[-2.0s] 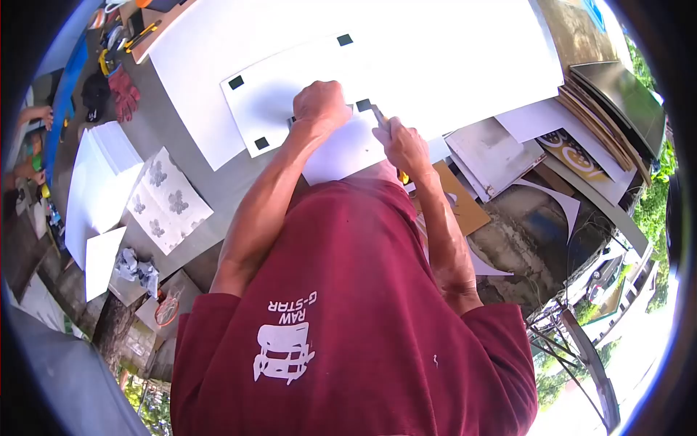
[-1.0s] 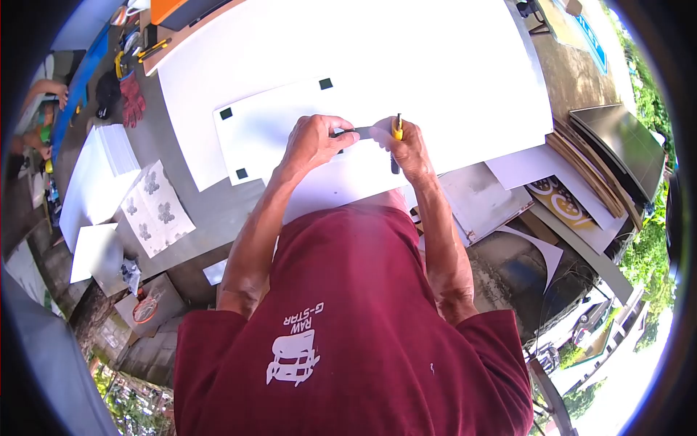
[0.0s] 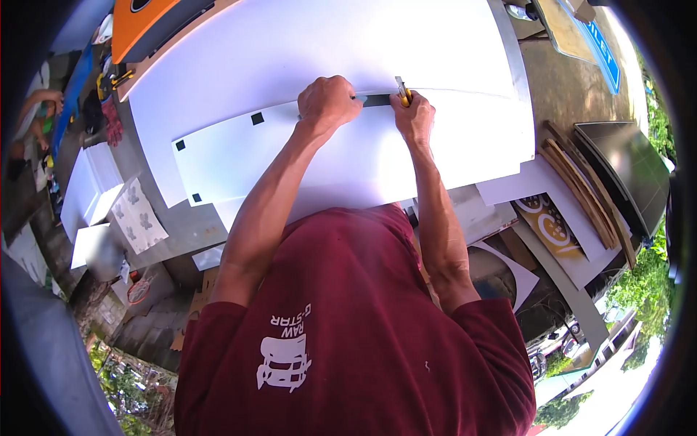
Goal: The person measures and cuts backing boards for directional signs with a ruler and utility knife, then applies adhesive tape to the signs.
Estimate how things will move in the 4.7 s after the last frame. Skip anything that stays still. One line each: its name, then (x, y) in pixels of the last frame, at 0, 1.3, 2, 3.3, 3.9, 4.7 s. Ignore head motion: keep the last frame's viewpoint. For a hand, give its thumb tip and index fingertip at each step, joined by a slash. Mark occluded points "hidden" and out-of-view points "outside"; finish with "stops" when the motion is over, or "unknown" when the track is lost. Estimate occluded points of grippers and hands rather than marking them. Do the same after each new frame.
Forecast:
roll of dark adhesive tape with yellow core: (325, 109) (311, 108) (311, 108) (312, 110) (312, 111) (303, 129)
yellow and black utility knife: (406, 99) (388, 95) (393, 93) (385, 122) (384, 127) (395, 122)
left hand: (356, 105)/(349, 99) (337, 103)/(333, 105) (337, 106)/(332, 107) (339, 105)/(334, 105) (341, 104)/(335, 98) (330, 120)/(321, 113)
right hand: (391, 97)/(402, 97) (378, 98)/(387, 95) (377, 97)/(398, 96) (376, 117)/(389, 119) (378, 129)/(389, 128) (373, 106)/(374, 113)

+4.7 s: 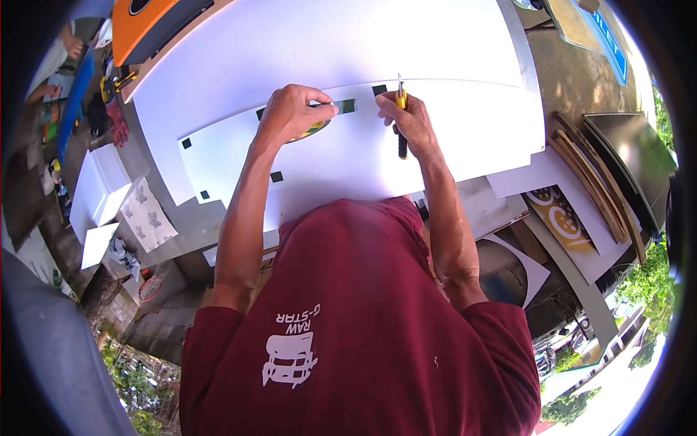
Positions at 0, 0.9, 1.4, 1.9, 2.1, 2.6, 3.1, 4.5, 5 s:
roll of dark adhesive tape with yellow core: (308, 123) (337, 167) (332, 172) (334, 172) (334, 171) (334, 172) (334, 172) (308, 185) (339, 172)
yellow and black utility knife: (402, 113) (413, 159) (405, 155) (404, 154) (403, 155) (406, 151) (411, 160) (397, 159) (409, 177)
left hand: (334, 113)/(326, 106) (361, 168)/(355, 167) (357, 169)/(352, 167) (361, 168)/(354, 163) (360, 168)/(353, 164) (360, 168)/(353, 164) (363, 171)/(354, 166) (337, 193)/(333, 185) (366, 178)/(359, 167)
right hand: (378, 98)/(380, 105) (393, 161)/(401, 163) (391, 159)/(400, 146) (391, 160)/(397, 145) (391, 159)/(397, 145) (392, 159)/(408, 156) (399, 161)/(413, 162) (383, 163)/(407, 167) (386, 166)/(386, 162)

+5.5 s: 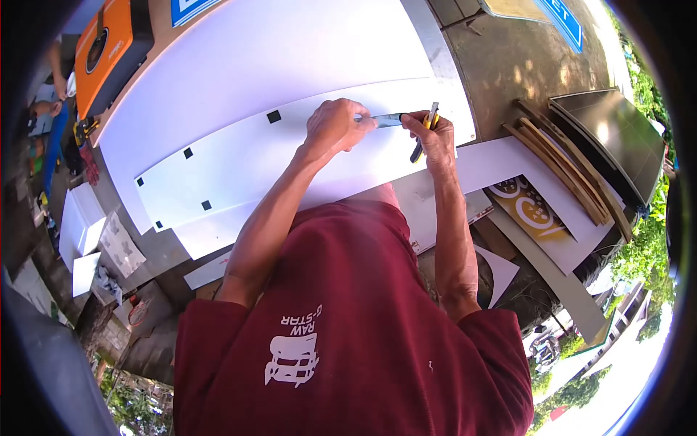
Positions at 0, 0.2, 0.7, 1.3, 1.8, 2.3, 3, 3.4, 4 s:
roll of dark adhesive tape with yellow core: (348, 123) (373, 108) (374, 97) (378, 92) (378, 93) (378, 94) (378, 94) (358, 108) (362, 163)
yellow and black utility knife: (426, 131) (439, 114) (438, 88) (438, 85) (443, 87) (435, 115) (438, 127) (432, 83) (427, 168)
left hand: (372, 122)/(367, 125) (397, 109)/(390, 109) (404, 89)/(396, 90) (399, 86)/(399, 86) (403, 87)/(397, 86) (404, 87)/(398, 86) (401, 86)/(395, 85) (379, 99)/(369, 101) (389, 159)/(384, 152)
right hand: (402, 118)/(405, 121) (418, 102)/(422, 105) (421, 87)/(431, 91) (421, 85)/(431, 91) (421, 88)/(441, 95) (426, 102)/(434, 111) (429, 115)/(437, 121) (413, 87)/(433, 94) (406, 154)/(407, 152)

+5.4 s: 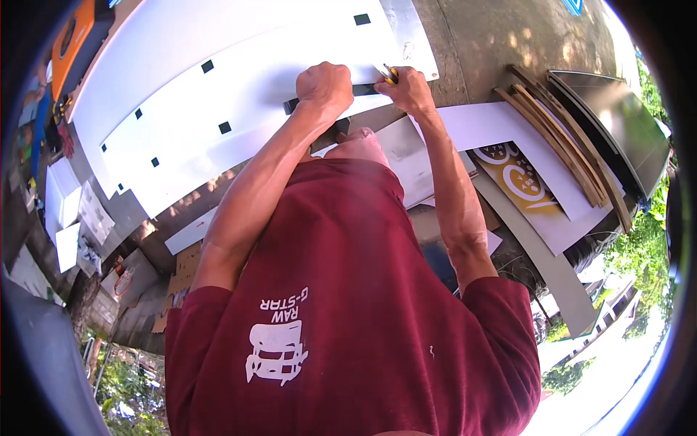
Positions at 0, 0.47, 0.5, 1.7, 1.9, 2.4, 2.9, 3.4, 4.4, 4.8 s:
roll of dark adhesive tape with yellow core: (310, 99) (311, 98) (311, 98) (309, 101) (309, 101) (308, 102) (258, 64) (156, 33) (143, 36) (143, 36)
yellow and black utility knife: (391, 77) (389, 77) (389, 77) (383, 125) (381, 122) (399, 147) (371, 70) (336, 24) outside outside
left hand: (346, 93)/(335, 87) (345, 94)/(337, 88) (345, 94)/(336, 88) (348, 94)/(335, 90) (349, 93)/(335, 89) (337, 93)/(332, 92) (273, 66)/(262, 39) (164, 37)/(155, 32) (220, 135)/(216, 114) (233, 138)/(225, 113)
right hand: (377, 86)/(386, 85) (376, 87)/(386, 84) (376, 87)/(386, 84) (369, 107)/(385, 114) (367, 102)/(381, 109) (383, 124)/(393, 137) (354, 72)/(367, 80) (332, 35)/(332, 14) (367, 84)/(393, 87) (364, 85)/(401, 86)

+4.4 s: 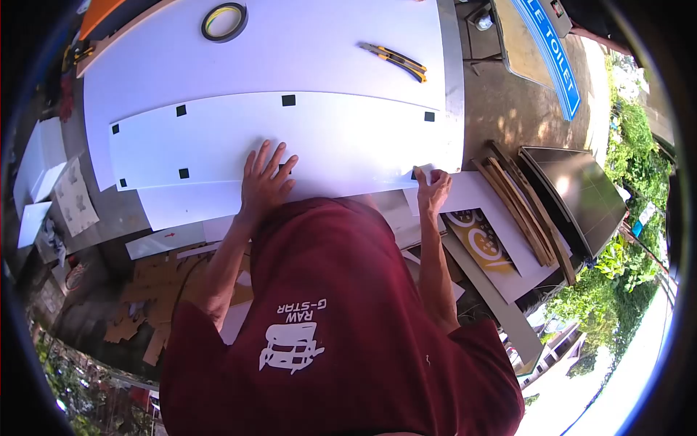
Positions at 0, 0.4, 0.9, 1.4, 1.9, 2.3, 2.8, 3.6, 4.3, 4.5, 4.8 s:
blue ELECTRICAL ROOM sign with white back: (245, 138) (245, 138) (232, 138) (230, 136) (228, 144) (261, 119) (274, 105) (293, 104) (580, 131) (576, 170) (589, 189)
left hand: (289, 177)/(291, 155) (297, 183)/(295, 155) (253, 176)/(229, 157) (202, 187)/(199, 192) (178, 171)/(185, 164) (179, 130)/(194, 136) (174, 141)/(195, 145) (255, 182)/(244, 127) (628, 178)/(622, 168) (593, 175)/(592, 168) (588, 182)/(588, 172)
right hand: (417, 169)/(432, 175) (412, 168)/(434, 173) (426, 164)/(430, 175) (457, 168)/(450, 165) (472, 152)/(463, 146) (485, 132)/(479, 119) (477, 116)/(476, 107) (503, 154)/(500, 145) (634, 220)/(644, 203) (613, 197)/(634, 183) (594, 184)/(599, 176)

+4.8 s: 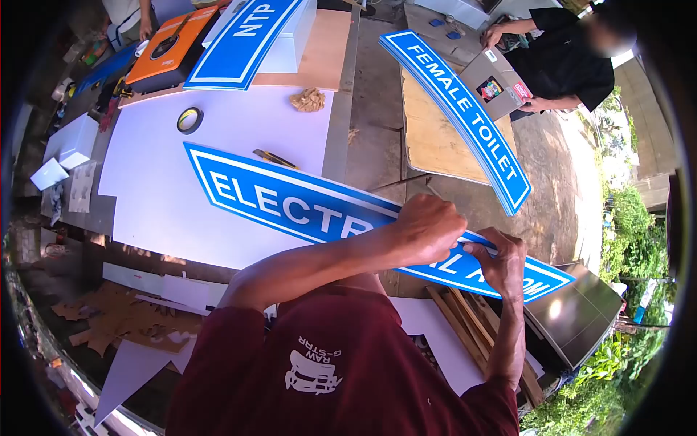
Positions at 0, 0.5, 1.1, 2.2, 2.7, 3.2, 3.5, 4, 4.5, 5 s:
blue ELECTRICAL ROOM sign with white back: (397, 234) (478, 162) (467, 124) (451, 118) (464, 120) (465, 111) stops
left hand: (447, 244)/(446, 231) (451, 147)/(431, 132) (449, 91)/(447, 89) (431, 95)/(417, 89) (412, 129)/(410, 129) (305, 159)/(312, 165) (243, 159)/(245, 156) (191, 86)/(174, 88) (197, 81)/(189, 79) (184, 101)/(192, 110)
right hand: (467, 247)/(478, 235) (535, 206)/(537, 217) (507, 131)/(503, 134) (485, 117)/(485, 112) (488, 113)/(490, 108) (402, 181)/(398, 182) (358, 183)/(356, 183) (306, 89)/(304, 90) (250, 68)/(253, 72) (267, 82)/(268, 85)

